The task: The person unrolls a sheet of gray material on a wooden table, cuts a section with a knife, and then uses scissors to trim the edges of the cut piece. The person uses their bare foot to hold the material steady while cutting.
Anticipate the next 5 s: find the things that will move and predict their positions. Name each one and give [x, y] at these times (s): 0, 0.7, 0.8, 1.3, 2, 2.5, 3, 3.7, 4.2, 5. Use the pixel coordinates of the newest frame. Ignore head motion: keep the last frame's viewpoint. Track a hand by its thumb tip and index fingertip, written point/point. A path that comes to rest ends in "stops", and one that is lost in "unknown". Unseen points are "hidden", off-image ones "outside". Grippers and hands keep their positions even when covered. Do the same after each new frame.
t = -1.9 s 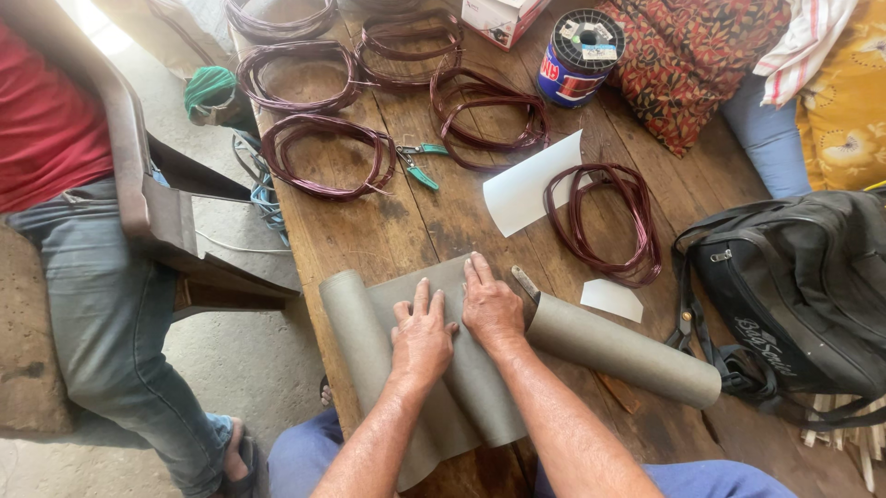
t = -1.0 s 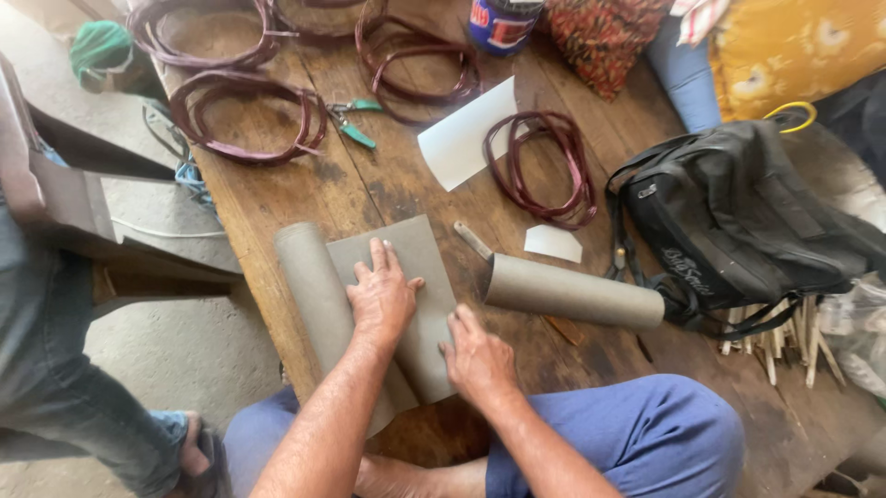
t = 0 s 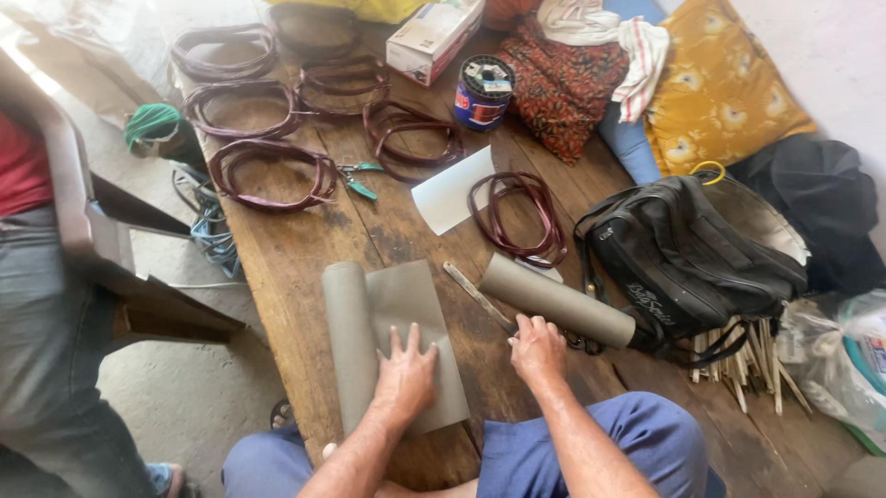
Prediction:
roll of gray material: [352, 343] [339, 302] [343, 296] stops
gray sheet piece: [413, 332] [399, 286] [399, 283] [398, 283] [394, 283] [382, 283] [383, 279] [391, 289] [385, 287] [406, 329]
wooden-handled knife: [496, 313] [544, 379] [543, 380] [512, 371] [476, 347] [486, 349] [442, 299] [435, 288] [421, 278] [450, 324]
left hand: [430, 388]/[431, 337] [449, 366]/[428, 299] [448, 369]/[429, 299] [449, 348]/[428, 291] [448, 354]/[421, 288] [443, 352]/[409, 282] [442, 350]/[409, 280] [403, 312]/[376, 246] [404, 316]/[376, 245] [413, 348]/[393, 274]
right hand: [511, 341]/[518, 320] [547, 389]/[564, 376] [533, 390]/[563, 381] [503, 370]/[531, 372] [466, 342]/[491, 345] [479, 342]/[504, 348] [433, 290]/[458, 296] [422, 284]/[446, 291] [406, 273]/[432, 279] [442, 328]/[462, 337]

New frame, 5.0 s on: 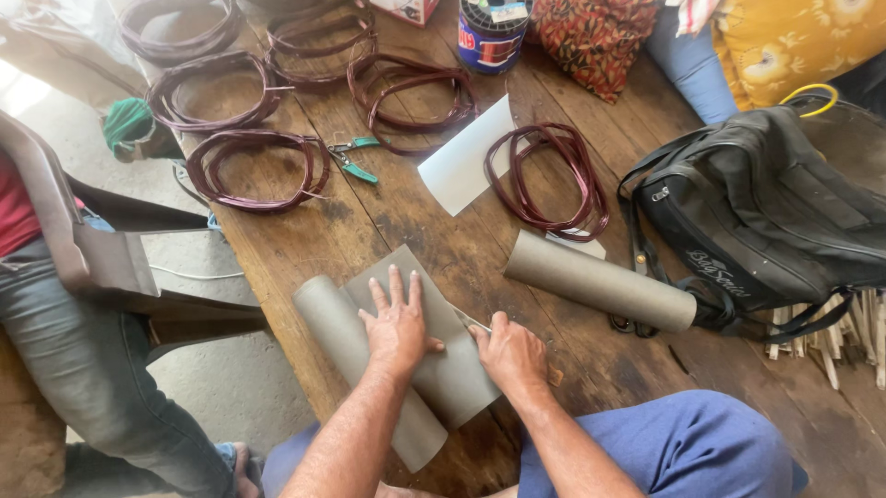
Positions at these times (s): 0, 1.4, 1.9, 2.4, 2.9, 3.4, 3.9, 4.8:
roll of gray material: [349, 349] [349, 349] [369, 318] [415, 320] [610, 129] stops
gray sheet piece: [433, 332] [441, 330] [441, 313] [533, 297] [626, 260] [552, 276] [449, 387] [443, 362]
curled gray sheet: [599, 281] [599, 281] [599, 281] [599, 281] [571, 283] [616, 297] [393, 399] hidden
wooden-handled knife: [480, 328] [477, 274] [486, 279] stops
left hand: [442, 352]/[413, 271] [448, 352]/[421, 277] [437, 341]/[413, 301] [458, 343]/[384, 317] [532, 264]/[496, 243] [518, 302]/[511, 278] [333, 391]/[350, 374] [365, 423]/[329, 382]
right hand: [472, 327]/[496, 334] [472, 288]/[498, 273] [504, 387]/[475, 353] [619, 365]/[618, 342] [683, 363]/[672, 347] [633, 370]/[628, 346] [568, 386]/[531, 376] [460, 403]/[460, 370]

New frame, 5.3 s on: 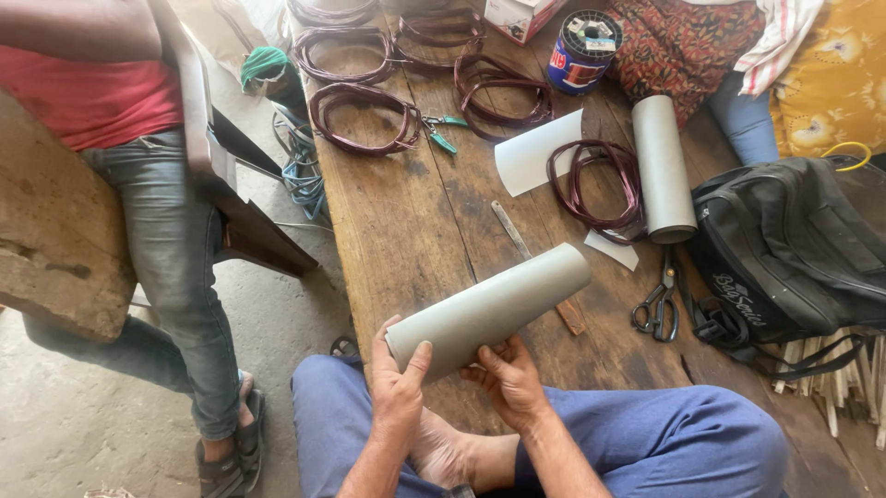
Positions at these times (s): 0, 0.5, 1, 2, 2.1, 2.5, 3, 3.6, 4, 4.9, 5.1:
gray sheet piece: [487, 311] [495, 311] [481, 331] [465, 354] [464, 351] [458, 349] [465, 348] [463, 330] [445, 305] [434, 318] [440, 321]
left hand: [427, 348]/[402, 318] [429, 345]/[404, 309] [407, 360]/[382, 307] [386, 339]/[402, 336] [383, 335]/[395, 329] [381, 340]/[386, 323] [383, 329]/[401, 331] [400, 346]/[393, 318] [383, 308]/[376, 288] [386, 332]/[378, 318] [390, 334]/[383, 318]
right hand: [484, 347]/[485, 324] [491, 340]/[496, 313] [541, 333]/[558, 305] [526, 331]/[533, 316] [522, 330]/[528, 314] [513, 327]/[518, 312] [526, 323]/[531, 314] [522, 319]/[532, 308] [491, 309]/[520, 306] [512, 318]/[528, 307] [531, 308]/[540, 296]

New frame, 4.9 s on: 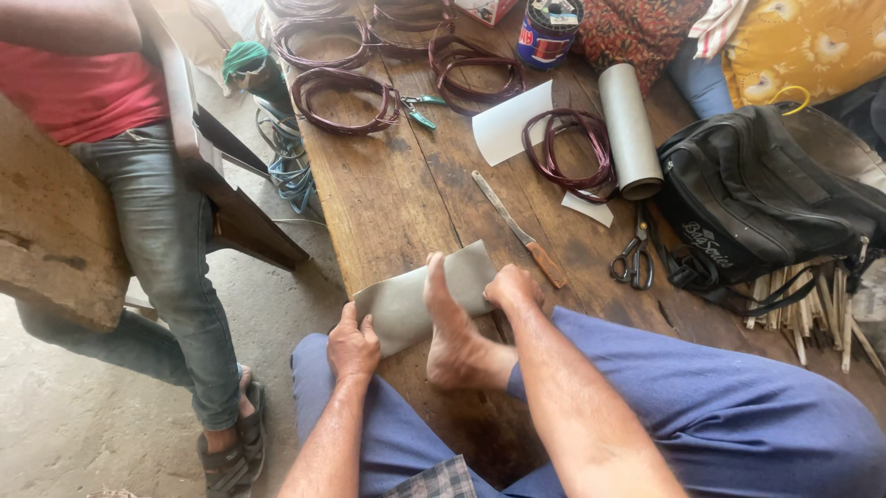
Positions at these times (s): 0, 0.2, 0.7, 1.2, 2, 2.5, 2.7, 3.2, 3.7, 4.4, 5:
gray sheet piece: [415, 299] [422, 301] [434, 287] [418, 311] [421, 304] [422, 306] [422, 307] [422, 308] [420, 304] [423, 306] [436, 286]
small white template: [587, 208] [587, 208] [587, 208] [587, 208] [573, 212] [572, 210] [573, 211] [538, 225] [525, 230] [527, 234] [394, 301]
left hand: [370, 315]/[361, 303] [374, 317]/[366, 303] [392, 300]/[380, 288] [382, 321]/[377, 314] [393, 323]/[377, 310] [389, 326]/[380, 313] [390, 325]/[380, 313] [390, 326]/[380, 316] [388, 324]/[379, 312] stops
right hand: [489, 293]/[504, 283] [507, 283]/[515, 273] [526, 257]/[526, 248] [499, 236]/[501, 234] [572, 234]/[591, 229] [572, 231]/[596, 225] [571, 229]/[601, 220] [551, 244]/[560, 231] [532, 248]/[541, 221] [534, 249]/[542, 223] [413, 302]/[401, 300]

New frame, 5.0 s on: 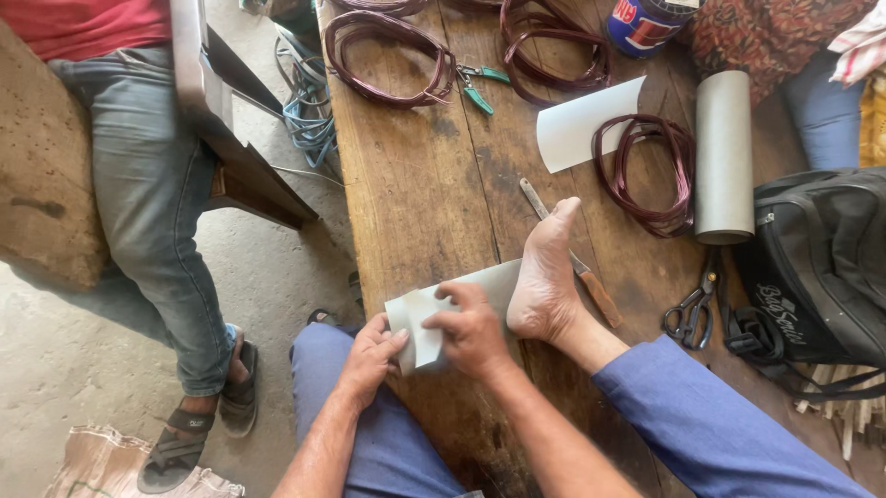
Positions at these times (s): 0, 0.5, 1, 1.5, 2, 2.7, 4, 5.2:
gray sheet piece: [471, 297] [456, 302] [459, 314] [460, 312] [458, 312] [457, 307] [459, 307] [457, 314]
left hand: [405, 330]/[408, 318] [400, 325]/[405, 326] [407, 327]/[408, 329] [407, 331]/[408, 324] [388, 306]/[394, 318] [391, 306]/[399, 319] [389, 304]/[389, 311] [389, 307]/[389, 317]
right hand: [443, 323]/[430, 320] [444, 347]/[437, 327] [428, 358]/[426, 366] [429, 360]/[429, 366] [425, 361]/[428, 368] [427, 360]/[427, 365] [419, 361]/[420, 364] [688, 319]/[718, 312]

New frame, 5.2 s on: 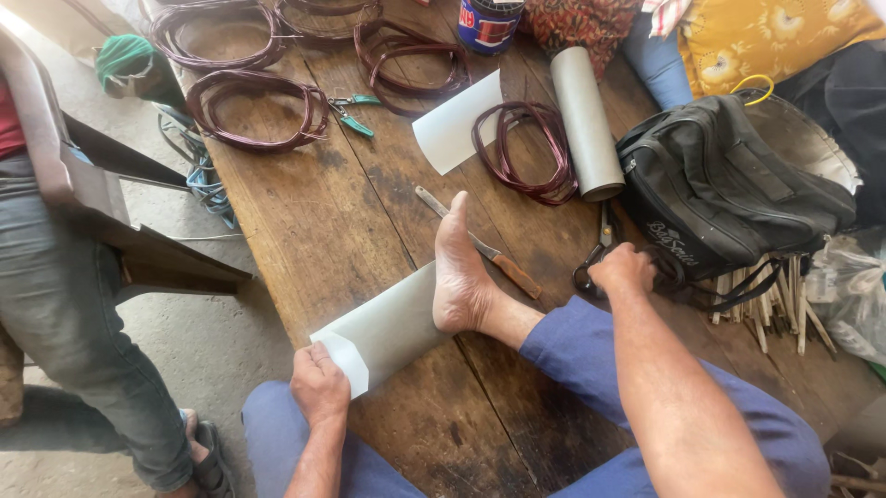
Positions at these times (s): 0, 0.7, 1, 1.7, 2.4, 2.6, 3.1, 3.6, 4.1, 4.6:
black scissors: [601, 253] [594, 246] [591, 254] [437, 450] [410, 431] [409, 435] [401, 426] [400, 426] [398, 424] [389, 410]
right hand: [598, 268]/[622, 255] [582, 258]/[599, 262] [583, 243]/[585, 262] [460, 491]/outside [421, 467]/outside [425, 471]/outside [414, 471]/[420, 488] [413, 477]/[429, 486] [404, 470]/[426, 482] [395, 448]/[412, 464]

